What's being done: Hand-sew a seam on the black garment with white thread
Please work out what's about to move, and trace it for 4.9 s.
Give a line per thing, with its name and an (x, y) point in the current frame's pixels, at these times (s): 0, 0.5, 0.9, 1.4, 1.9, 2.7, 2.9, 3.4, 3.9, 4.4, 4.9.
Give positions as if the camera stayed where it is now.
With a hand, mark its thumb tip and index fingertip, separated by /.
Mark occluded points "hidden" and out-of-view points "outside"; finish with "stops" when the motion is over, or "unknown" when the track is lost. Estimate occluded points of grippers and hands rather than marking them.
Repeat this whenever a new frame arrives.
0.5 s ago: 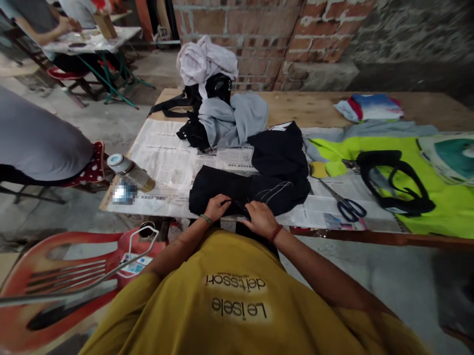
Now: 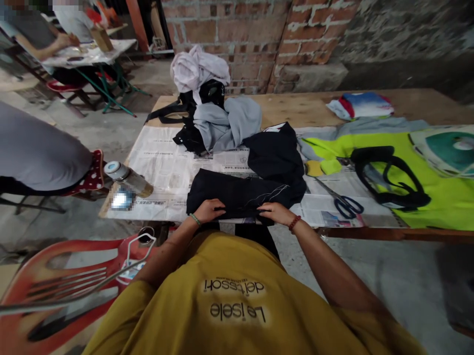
needle with white thread: (270, 193) (269, 194) (267, 195) (263, 195) (263, 195) (263, 196) (262, 196) (262, 196) (263, 197) (254, 199) (259, 196)
left hand: (225, 212)/(226, 209) (223, 210)/(225, 210) (225, 214)/(227, 207) (229, 215)/(231, 216) (229, 217)/(231, 218) (230, 217)/(231, 219) (229, 217)/(231, 218) (228, 216)/(232, 217) (227, 214)/(230, 214) (226, 210)/(227, 210) (227, 210)/(228, 210)
right hand: (259, 213)/(254, 212) (264, 216)/(258, 215) (264, 217)/(259, 212) (246, 209)/(240, 209) (241, 211)/(238, 212) (240, 213)/(234, 214) (236, 210)/(227, 207) (231, 206)/(234, 211) (230, 209)/(232, 215) (236, 219)/(238, 226) (233, 213)/(230, 210)

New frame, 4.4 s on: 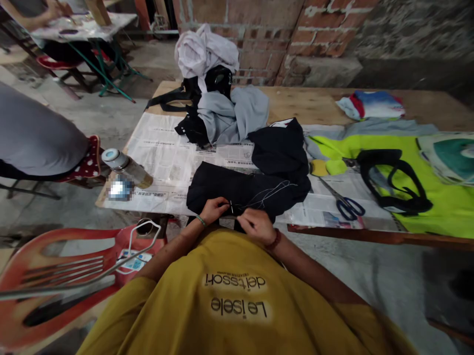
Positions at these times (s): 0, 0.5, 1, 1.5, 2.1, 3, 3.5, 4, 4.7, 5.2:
needle with white thread: (259, 196) (263, 193) (263, 193) (263, 193) (262, 193) (237, 185) (280, 153) (285, 177) (265, 190) (271, 142)
right hand: (239, 216)/(241, 223) (236, 209)/(232, 206) (231, 205)/(228, 206) (231, 204)/(227, 205) (233, 198)/(232, 199) (236, 168)/(233, 169) (323, 93)/(311, 103) (315, 110)/(314, 121) (235, 200)/(236, 203) (281, 127)/(283, 131)

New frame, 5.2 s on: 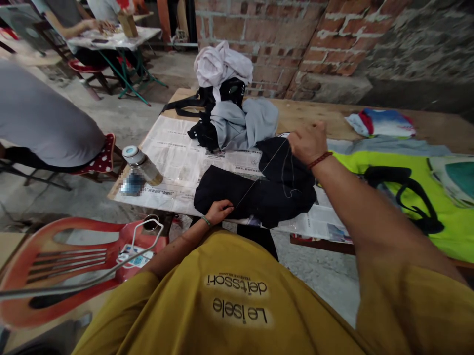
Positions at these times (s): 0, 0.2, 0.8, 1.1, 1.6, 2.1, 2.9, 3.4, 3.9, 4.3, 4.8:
needle with white thread: (279, 151) (291, 143) (264, 185) (267, 190) (266, 194) (267, 193) (260, 199) stops
right hand: (290, 137)/(291, 141) (315, 115)/(313, 118) (260, 199)/(264, 195) (267, 211)/(265, 211) (269, 210)/(267, 212) (274, 209)/(266, 203) (236, 216)/(234, 219) (236, 214)/(234, 217) (234, 211)/(232, 214) (232, 213)/(231, 217) (233, 209)/(231, 213)

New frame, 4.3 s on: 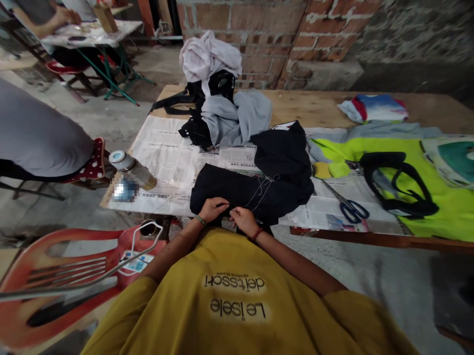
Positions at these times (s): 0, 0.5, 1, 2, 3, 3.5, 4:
needle with white thread: (256, 192) (257, 193) (266, 186) (257, 186) (235, 189) (279, 161) (291, 184)
right hand: (231, 211)/(230, 215) (231, 207)/(230, 211) (238, 195)/(232, 190) (232, 195)/(231, 196) (230, 177)/(225, 180) (336, 99)/(322, 108) (316, 125)/(309, 125)

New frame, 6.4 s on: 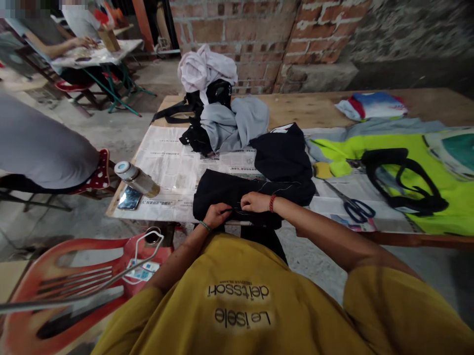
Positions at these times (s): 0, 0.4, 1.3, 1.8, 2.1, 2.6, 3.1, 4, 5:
needle with white thread: (243, 207) (243, 194) (278, 153) (257, 189) (261, 193) (260, 194) (260, 196) (254, 195) (253, 196)
left hand: (231, 211)/(233, 210) (230, 211)/(233, 210) (230, 210)/(232, 209) (230, 211)/(233, 211) (224, 215)/(227, 209) (193, 208)/(198, 198) (239, 217)/(246, 205) (230, 220)/(232, 221) (232, 221)/(233, 221)
right hand: (243, 208)/(243, 210) (246, 191)/(245, 191) (283, 125)/(287, 124) (242, 213)/(240, 206) (255, 211)/(255, 214) (255, 213)/(255, 216) (256, 215)/(256, 218) (242, 211)/(237, 210) (242, 216)/(238, 218)

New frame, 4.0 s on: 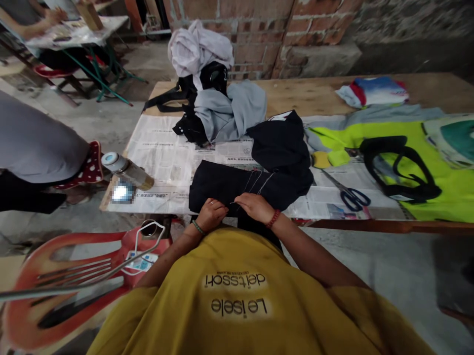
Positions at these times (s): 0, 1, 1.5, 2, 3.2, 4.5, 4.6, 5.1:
left hand: (227, 211)/(229, 212) (229, 213)/(230, 212) (229, 212)/(230, 211) (228, 210)/(230, 211) (225, 200)/(225, 201) (223, 199)/(223, 202) stops
right hand: (239, 202)/(234, 202) (238, 207)/(235, 209) (236, 202)/(230, 200) (229, 200)/(232, 205) (233, 208)/(232, 208) (226, 198)/(222, 200) stops

